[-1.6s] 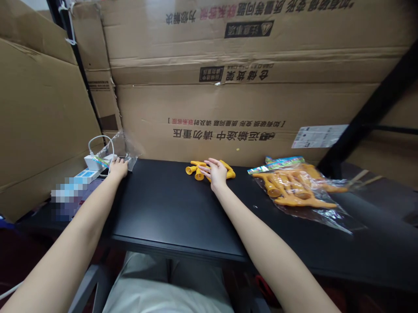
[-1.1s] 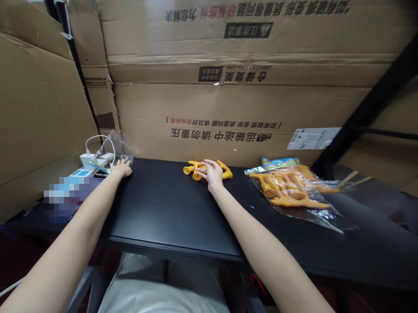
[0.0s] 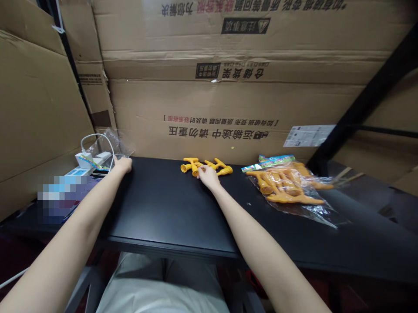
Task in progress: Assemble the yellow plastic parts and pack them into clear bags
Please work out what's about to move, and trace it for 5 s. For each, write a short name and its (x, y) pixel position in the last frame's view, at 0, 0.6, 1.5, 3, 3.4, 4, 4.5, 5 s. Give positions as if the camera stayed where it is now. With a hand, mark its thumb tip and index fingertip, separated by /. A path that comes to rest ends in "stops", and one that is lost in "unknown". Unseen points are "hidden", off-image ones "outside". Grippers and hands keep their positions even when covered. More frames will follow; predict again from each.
clear plastic bag with colorful header: (288, 191) (288, 191) (288, 191) hidden (242, 158) (177, 154) (171, 165) (176, 167)
bunch of yellow plastic horn parts: (281, 186) (281, 186) (281, 186) hidden (236, 154) (179, 154) (172, 166) (177, 167)
left hand: (127, 168)/(131, 166) (181, 174)/(186, 162) (200, 179)/(198, 163) (226, 189)/(230, 180) (207, 158)/(211, 165) (164, 155)/(159, 146) (169, 169)/(172, 172) (172, 161)/(184, 173)
right hand: (199, 169)/(197, 170) (203, 170)/(201, 171) (244, 170)/(239, 165) unknown

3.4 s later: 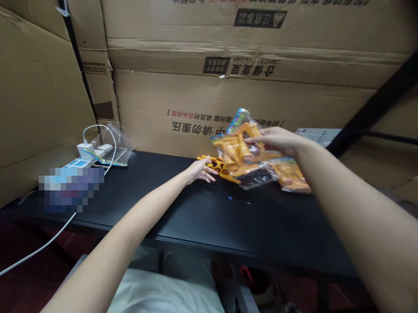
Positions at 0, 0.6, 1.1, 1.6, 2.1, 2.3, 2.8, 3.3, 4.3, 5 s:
clear plastic bag with colorful header: (247, 156) (180, 149) (174, 161) (178, 162) (174, 164) (178, 162) (185, 160) (195, 150) (180, 154) (183, 157)
bunch of yellow plastic horn parts: (240, 153) (182, 150) (174, 162) (179, 163) (175, 165) (178, 163) (183, 162) (193, 159) (183, 163) (183, 163)
left hand: (210, 156)/(213, 162) (166, 150)/(161, 141) (171, 164)/(174, 167) (174, 157)/(185, 170) (162, 158)/(168, 162) (166, 154)/(173, 159) (173, 158)/(173, 163) (181, 143)/(184, 146) (171, 153)/(169, 155) (167, 151)/(161, 162)
right hand: (247, 137)/(251, 140) (188, 147)/(186, 144) (186, 154)/(184, 154) (185, 177)/(185, 155) (184, 173)/(178, 176) (187, 163)/(183, 164) (199, 159)/(195, 159) (211, 145)/(207, 145) (194, 158)/(191, 164) (200, 153)/(200, 157)

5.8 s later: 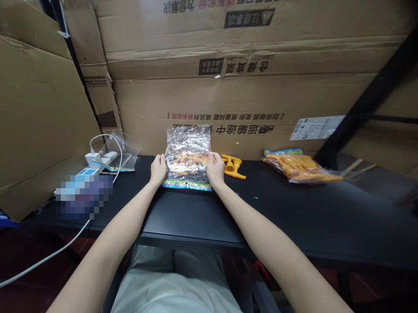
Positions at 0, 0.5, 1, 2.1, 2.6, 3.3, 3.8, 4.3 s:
clear plastic bag with colorful header: (188, 157) (191, 155) (183, 163) (199, 147) (136, 141) (128, 151) (138, 156) (133, 157)
left hand: (165, 154)/(166, 163) (171, 156)/(168, 163) (160, 152)/(160, 158) (191, 173)/(204, 160) (148, 162)/(146, 156) (150, 166)/(142, 157) (157, 161)/(157, 163) (152, 163)/(148, 162)
right hand: (210, 152)/(206, 155) (214, 150)/(209, 152) (201, 153)/(197, 153) (219, 147)/(214, 145) (210, 153)/(211, 149) (202, 157)/(203, 155) stops

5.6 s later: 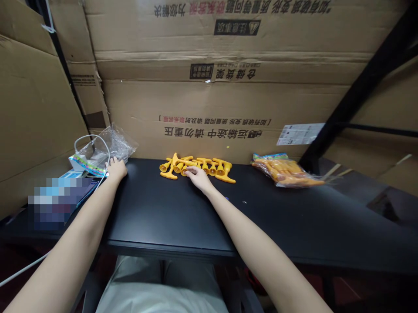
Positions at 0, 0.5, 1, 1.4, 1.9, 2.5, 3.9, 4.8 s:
clear plastic bag with colorful header: (284, 171) (284, 171) (281, 170) (281, 171) (280, 171) (285, 173) (186, 164) (186, 159)
bunch of yellow plastic horn parts: (285, 172) (285, 172) (283, 171) (283, 172) (283, 173) (288, 174) (187, 165) (184, 161)
left hand: (122, 166)/(122, 162) (127, 167)/(129, 158) (164, 167)/(163, 162) (177, 174)/(176, 163) (177, 169)/(177, 162) (178, 160)/(181, 160) unknown

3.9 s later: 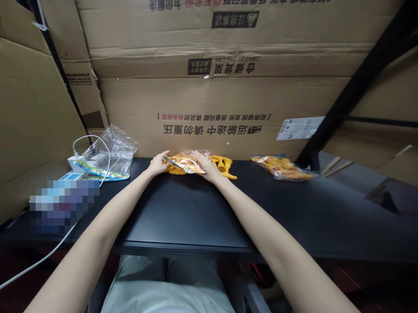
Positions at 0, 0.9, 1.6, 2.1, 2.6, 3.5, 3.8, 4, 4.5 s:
clear plastic bag with colorful header: (187, 162) (185, 157) (186, 140) (179, 125) (180, 121) (176, 158) stops
bunch of yellow plastic horn parts: (187, 163) (184, 158) (187, 150) (175, 164) stops
right hand: (194, 168)/(189, 155) (195, 159)/(191, 151) (194, 123)/(197, 135) (196, 107)/(191, 101) (209, 138)/(195, 127) (190, 154)/(189, 158) (195, 152)/(197, 159) stops

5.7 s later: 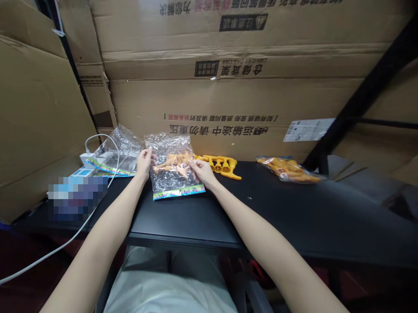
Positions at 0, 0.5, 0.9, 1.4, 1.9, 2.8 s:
clear plastic bag with colorful header: (173, 165) (173, 165) (192, 150) (164, 145) (125, 152) (114, 157)
left hand: (152, 147)/(153, 153) (151, 152)/(148, 148) (190, 179)/(195, 160) (159, 164)/(169, 151) (129, 168)/(136, 158) (144, 169)/(136, 164)
right hand: (188, 160)/(195, 171) (187, 161)/(187, 165) (204, 152)/(201, 153) (195, 155)/(195, 154) (192, 159)/(192, 157) (191, 161)/(190, 158)

